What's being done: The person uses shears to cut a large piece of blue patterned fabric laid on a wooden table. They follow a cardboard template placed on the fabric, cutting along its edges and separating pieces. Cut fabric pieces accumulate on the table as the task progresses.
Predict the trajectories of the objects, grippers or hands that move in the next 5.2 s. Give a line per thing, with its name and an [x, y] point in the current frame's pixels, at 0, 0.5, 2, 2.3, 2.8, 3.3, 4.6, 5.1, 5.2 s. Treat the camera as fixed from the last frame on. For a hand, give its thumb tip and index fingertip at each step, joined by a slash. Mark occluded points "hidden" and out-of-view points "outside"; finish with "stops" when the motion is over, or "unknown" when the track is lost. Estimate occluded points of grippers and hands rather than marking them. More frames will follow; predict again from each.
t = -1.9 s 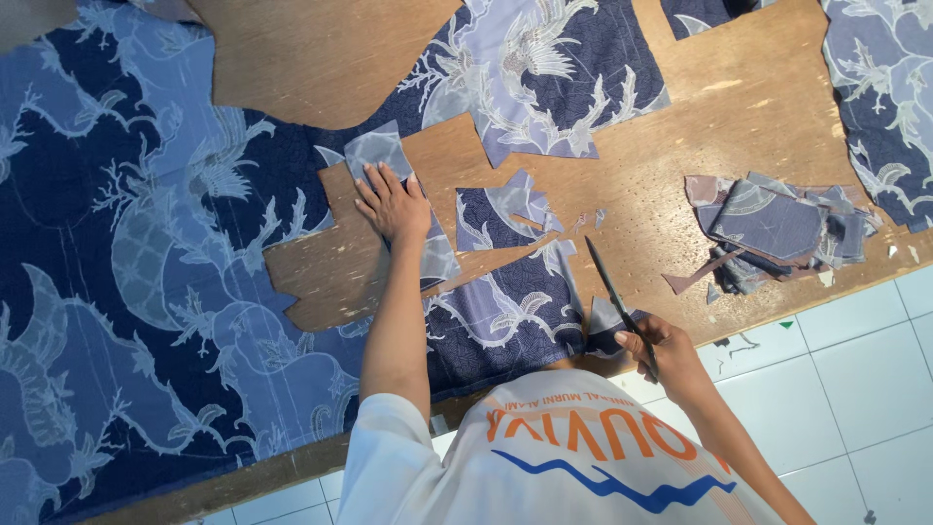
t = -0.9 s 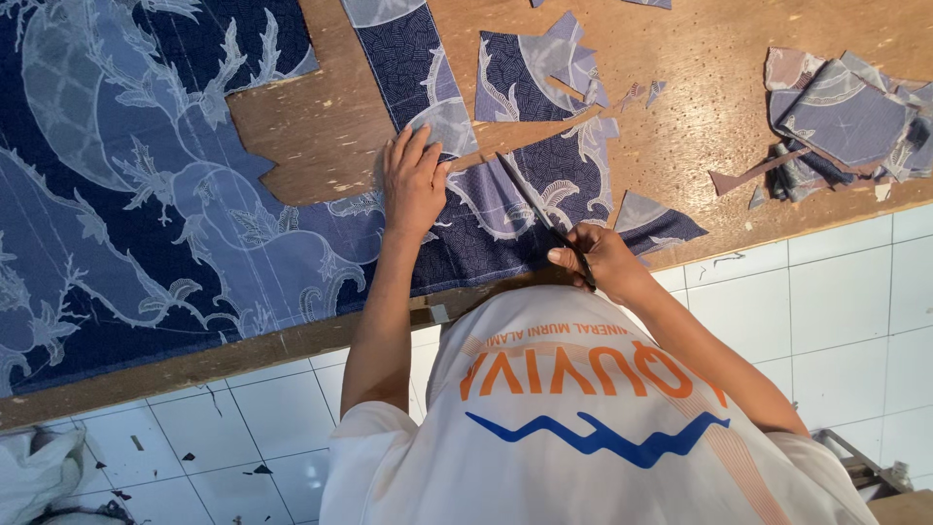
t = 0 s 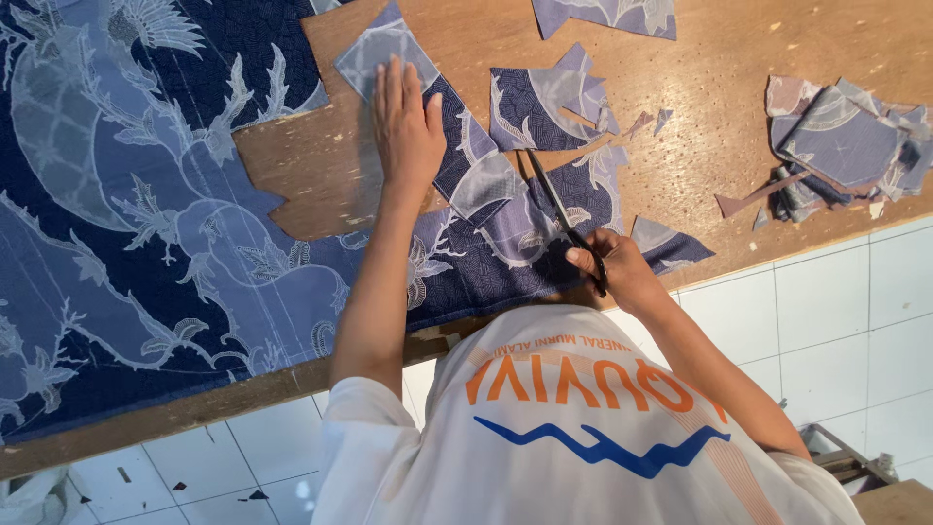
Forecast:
black tailor's shears: [567, 226] [525, 170] [534, 129] [561, 167] [511, 197] [506, 192] [574, 156] [601, 159] [630, 159]
narrow blue patterned fabric strip: [430, 121] [440, 162] [444, 178] [366, 163] [361, 170] [363, 167] [360, 154] [399, 152] [483, 166]
left hand: [440, 96]/[409, 63] [462, 165]/[422, 118] [462, 174]/[417, 130] [344, 130]/[287, 135] [458, 182]/[429, 142] [463, 186]/[432, 143] [393, 164]/[340, 152] [413, 175]/[407, 163] [510, 200]/[513, 187]
right hand: [569, 253]/[581, 256] [533, 198]/[531, 176] [544, 158]/[565, 160] [573, 193]/[588, 196] [529, 232]/[543, 225] [522, 227]/[547, 220] [566, 203]/[600, 204] [590, 217]/[611, 184] [600, 237]/[626, 186]

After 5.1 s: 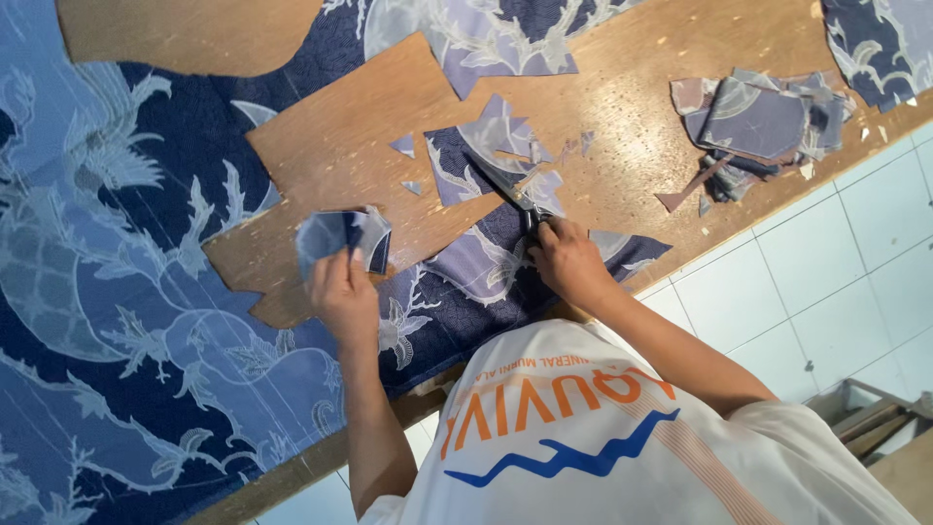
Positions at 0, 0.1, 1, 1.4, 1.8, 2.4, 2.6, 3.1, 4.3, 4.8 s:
black tailor's shears: [519, 201] [546, 199] [605, 193] [623, 180] [702, 115] outside outside stops
narrow blue patterned fabric strip: [344, 241] [421, 233] [739, 125] stops
large blue fabric piece with bird motif: [488, 29] [488, 29] [488, 29] [488, 29] [488, 29] [488, 29] [488, 29] outside [602, 33] [587, 25]
left hand: [358, 259]/[351, 250] [446, 259]/[444, 248] [539, 165]/[512, 166] [547, 163]/[512, 153] [637, 105]/[606, 83] [593, 51]/[569, 14] [586, 61]/[565, 26] [520, 49]/[500, 39] [569, 134]/[550, 117] [581, 70]/[561, 28]
right hand: [529, 252]/[537, 219] [538, 269]/[541, 221] [686, 146]/[701, 112] [631, 198]/[620, 167] [625, 166]/[608, 141] [731, 21]/[741, 8] [727, 30]/[739, 15] [646, 18]/outside [660, 107]/[662, 70] [607, 84]/[610, 29]

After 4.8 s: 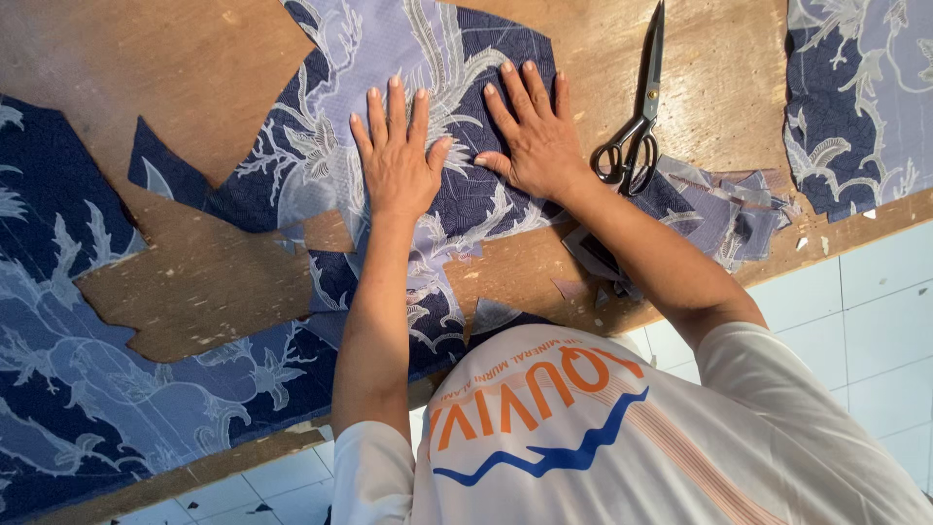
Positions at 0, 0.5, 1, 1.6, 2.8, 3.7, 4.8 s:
black tailor's shears: [644, 114] [644, 114] [644, 114] [642, 136] [504, 377] [451, 331] [445, 277]
large blue fabric piece with bird motif: [408, 117] [400, 133] [402, 126] [407, 134] stops
left hand: [448, 140]/[421, 91] [463, 282]/[448, 260] [457, 262]/[455, 248] [455, 293]/[444, 294] [437, 260]/[437, 254] [435, 263]/[438, 249] [441, 259]/[443, 243]
right hand: [476, 163]/[493, 88] [535, 239]/[534, 214] [544, 225]/[544, 214] [620, 173]/[631, 169] [524, 387]/[526, 372] [462, 336]/[480, 336] [455, 296]/[466, 302]

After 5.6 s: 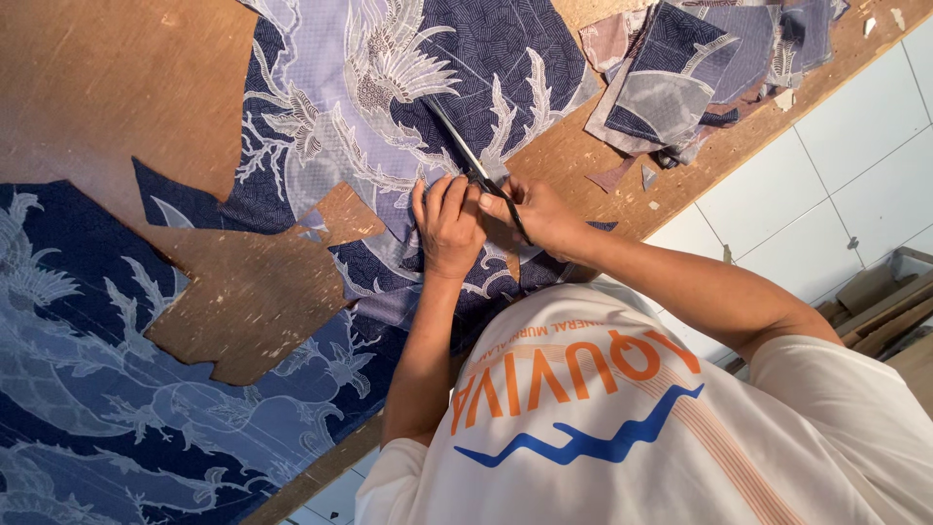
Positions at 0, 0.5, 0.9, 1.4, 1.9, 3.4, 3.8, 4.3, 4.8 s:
black tailor's shears: [475, 166] [460, 142] [452, 124] [439, 102] [432, 82] outside outside outside outside
large blue fabric piece with bird motif: [382, 85] [378, 75] [372, 72] [370, 73] [372, 68] [400, 54] [397, 51] [393, 52] [380, 73]
navy fabric panel with angled corner: hidden hidden hidden hidden hidden [520, 35] [527, 55] [540, 73] [540, 73]
left hand: [478, 201]/[473, 187] [476, 199]/[473, 185] [477, 196]/[474, 184] [480, 195]/[476, 183] [483, 196]/[479, 183] [578, 91]/[531, 68] [589, 117]/[544, 88] [472, 79]/[427, 69] [444, 88]/[392, 92]
right hand: [483, 199]/[498, 210] [468, 172]/[485, 185] [459, 154]/[481, 170] [444, 131]/[469, 146] [435, 102]/[457, 121] [797, 14]/[818, 14] outside outside outside

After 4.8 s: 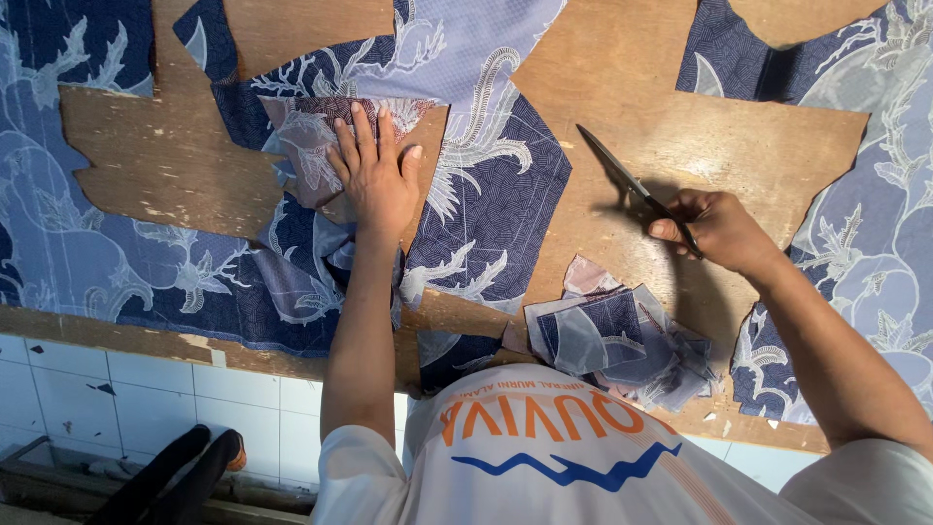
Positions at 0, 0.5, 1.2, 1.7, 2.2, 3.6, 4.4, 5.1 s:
black tailor's shears: [641, 193] [633, 141] [607, 108] [612, 105] [599, 104] [547, 99] [696, 205] [624, 184]
left hand: [418, 148]/[383, 108] [522, 191]/[496, 142] [524, 187]/[513, 145] [525, 186]/[516, 145] [524, 186]/[515, 145] [528, 186]/[519, 144] [531, 205]/[518, 164] [543, 206]/[519, 158]
right hand: [651, 229]/[659, 229] [655, 173]/[663, 170] [627, 137]/[641, 122] [635, 141]/[653, 127] [623, 133]/[647, 123] [573, 133]/[585, 112] [715, 236]/[717, 229] [636, 225]/[656, 205]

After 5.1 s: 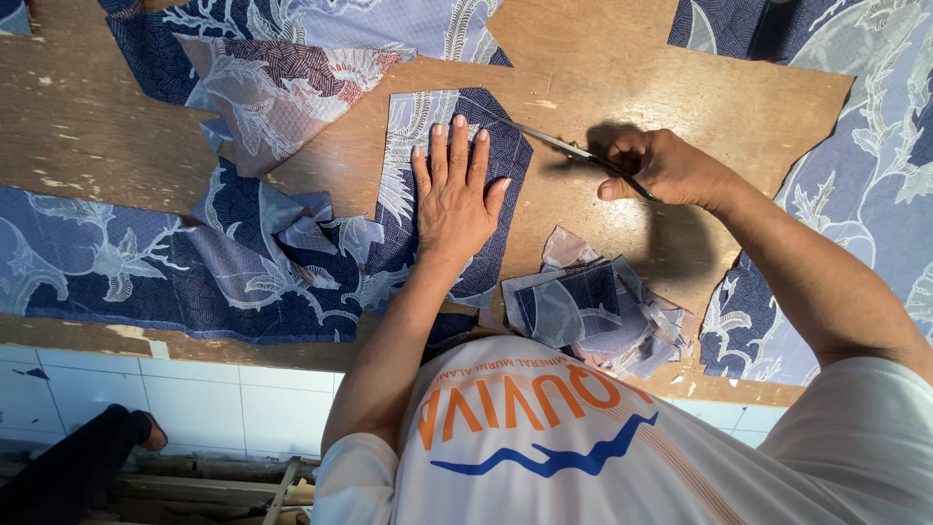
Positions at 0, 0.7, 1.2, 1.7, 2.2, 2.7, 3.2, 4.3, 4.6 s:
black tailor's shears: [586, 156] [593, 165] [588, 163] [581, 164] [561, 152] [554, 147] [610, 154] [597, 348] [610, 335]
navy fabric panel with angled corner: [449, 193] [454, 190] [455, 190] [456, 189] [456, 192] [456, 194] [440, 197] [459, 221] [462, 229]
right hand: [599, 199]/[616, 177] [601, 202]/[614, 185] [598, 203]/[614, 188] [594, 201]/[607, 192] [574, 197]/[594, 179] [562, 196]/[582, 171] [610, 186]/[621, 191] [605, 379]/[601, 368] [616, 365]/[616, 361]

